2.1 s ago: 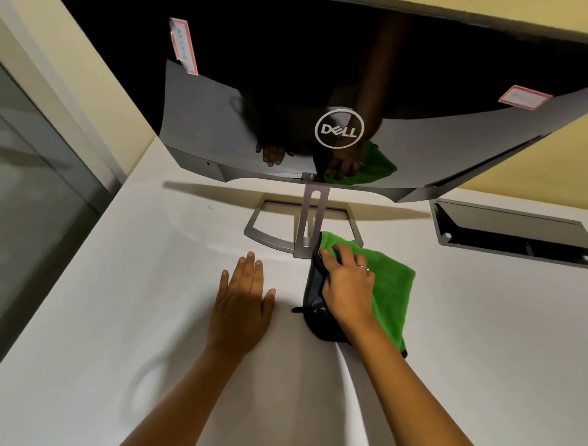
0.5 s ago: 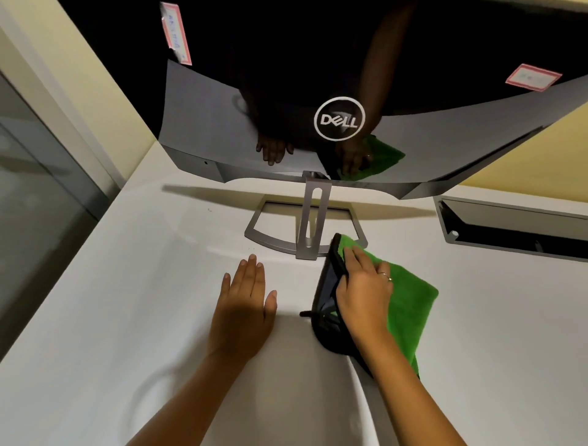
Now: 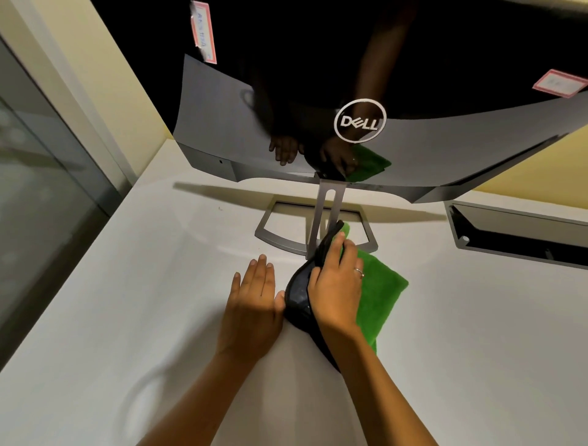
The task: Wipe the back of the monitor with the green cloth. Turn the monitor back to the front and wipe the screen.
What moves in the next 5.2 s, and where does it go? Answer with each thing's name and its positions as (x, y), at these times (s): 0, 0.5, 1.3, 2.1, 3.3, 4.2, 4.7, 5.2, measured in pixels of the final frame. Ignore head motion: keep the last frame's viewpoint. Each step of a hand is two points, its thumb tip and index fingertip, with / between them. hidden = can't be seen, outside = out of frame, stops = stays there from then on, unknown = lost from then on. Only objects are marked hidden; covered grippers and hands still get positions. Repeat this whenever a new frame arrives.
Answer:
green and grey cloth: (354, 292) (358, 319) (358, 252) (281, 276) (349, 346) hidden hidden hidden
black Dell monitor: (360, 99) (360, 99) (360, 99) (360, 99) (360, 99) (360, 99) (364, 102) (343, 110)
left hand: (275, 294)/(266, 271) (278, 293)/(266, 269) (275, 295)/(266, 271) (235, 284)/(232, 263) (230, 282)/(225, 271) (340, 162)/(366, 130) outside outside
right hand: (317, 272)/(340, 236) (324, 291)/(322, 276) (325, 248)/(319, 213) (277, 231)/(281, 207) (335, 297)/(324, 278) (431, 247)/(418, 221) (515, 22)/(504, 12) (496, 23)/(474, 19)

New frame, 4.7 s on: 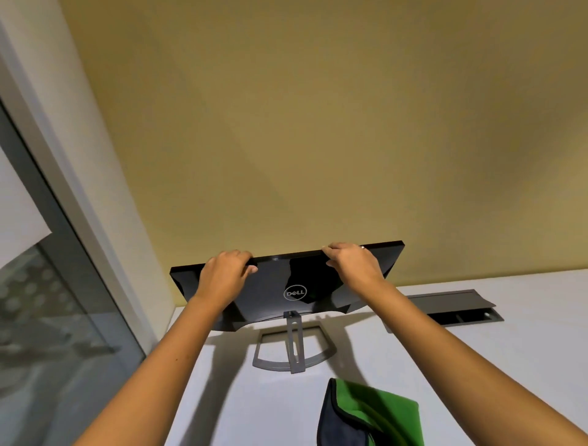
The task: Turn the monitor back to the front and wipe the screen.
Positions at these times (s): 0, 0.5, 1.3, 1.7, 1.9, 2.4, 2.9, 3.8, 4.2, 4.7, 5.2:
black Dell monitor: (293, 285) (285, 292) (283, 314) (280, 323) (280, 325) (282, 332) (300, 342) (295, 317) (289, 308) (289, 304) (292, 295)
left hand: (255, 264)/(247, 260) (258, 277)/(242, 280) (285, 300)/(262, 308) (273, 262)/(289, 247) (275, 248)/(312, 238) (283, 257)/(300, 254) (285, 259)/(283, 257) (267, 258)/(258, 252) (265, 258)/(254, 256) (258, 244)/(260, 247) (258, 233)/(264, 238)
right hand: (333, 259)/(330, 253) (329, 256)/(323, 252) (298, 259)/(304, 265) (293, 266)/(295, 269) (282, 288)/(292, 266) (289, 306)/(281, 282) (319, 302)/(301, 276) (328, 271)/(310, 252) (322, 256)/(318, 249) (331, 244)/(328, 245) (332, 237)/(328, 238)

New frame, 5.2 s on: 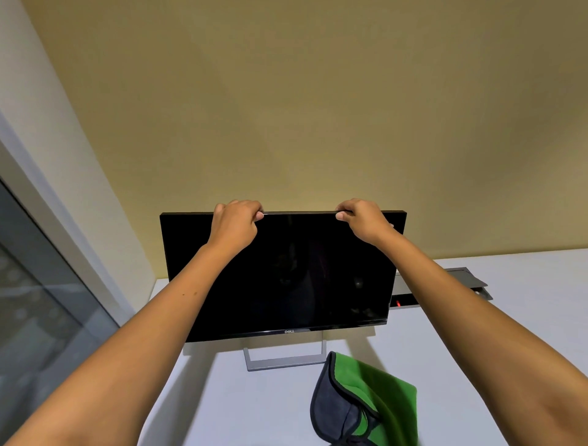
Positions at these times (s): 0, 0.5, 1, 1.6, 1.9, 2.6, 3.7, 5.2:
green and grey cloth: (365, 403) (365, 403) (365, 403) (361, 400) (345, 383) (306, 304) (324, 359) (382, 420)
black Dell monitor: (287, 274) (294, 258) stops
left hand: (252, 207)/(259, 212) (264, 199)/(268, 204) (259, 219)/(266, 201) (250, 395)/(258, 381) (252, 303)/(249, 281) (242, 223)/(248, 201) (241, 268)/(247, 236) (364, 371)/(366, 354)
right hand: (335, 213)/(331, 214) (344, 201)/(340, 202) (349, 241)/(345, 222) (344, 423)/(339, 373) (334, 389)/(336, 355) (301, 304)/(280, 286) (330, 332)/(311, 306) (374, 358)/(370, 373)

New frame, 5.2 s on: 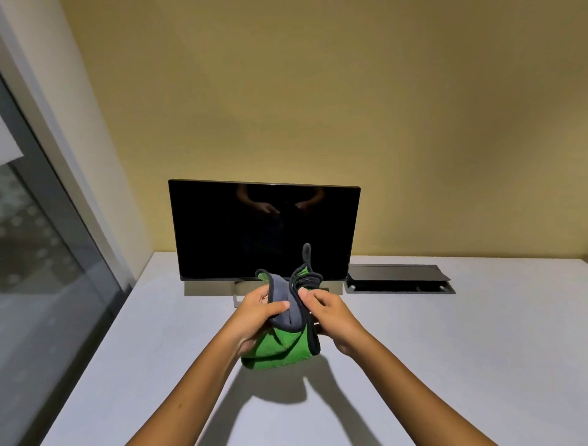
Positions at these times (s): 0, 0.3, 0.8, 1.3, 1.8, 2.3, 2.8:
green and grey cloth: (283, 324) (311, 351) (314, 359) (301, 341) (334, 342) (335, 348) (344, 350)
left hand: (289, 305)/(294, 294) (318, 343)/(317, 318) (301, 336)/(300, 330) (275, 311)/(271, 307) (309, 335)/(307, 337) (323, 366)/(312, 346) (335, 365)/(320, 358)
right hand: (298, 295)/(296, 309) (302, 325)/(308, 317) (318, 323)/(324, 325) (316, 315)/(314, 306) (349, 328)/(345, 321) (351, 361)/(357, 340) (347, 370)/(352, 352)

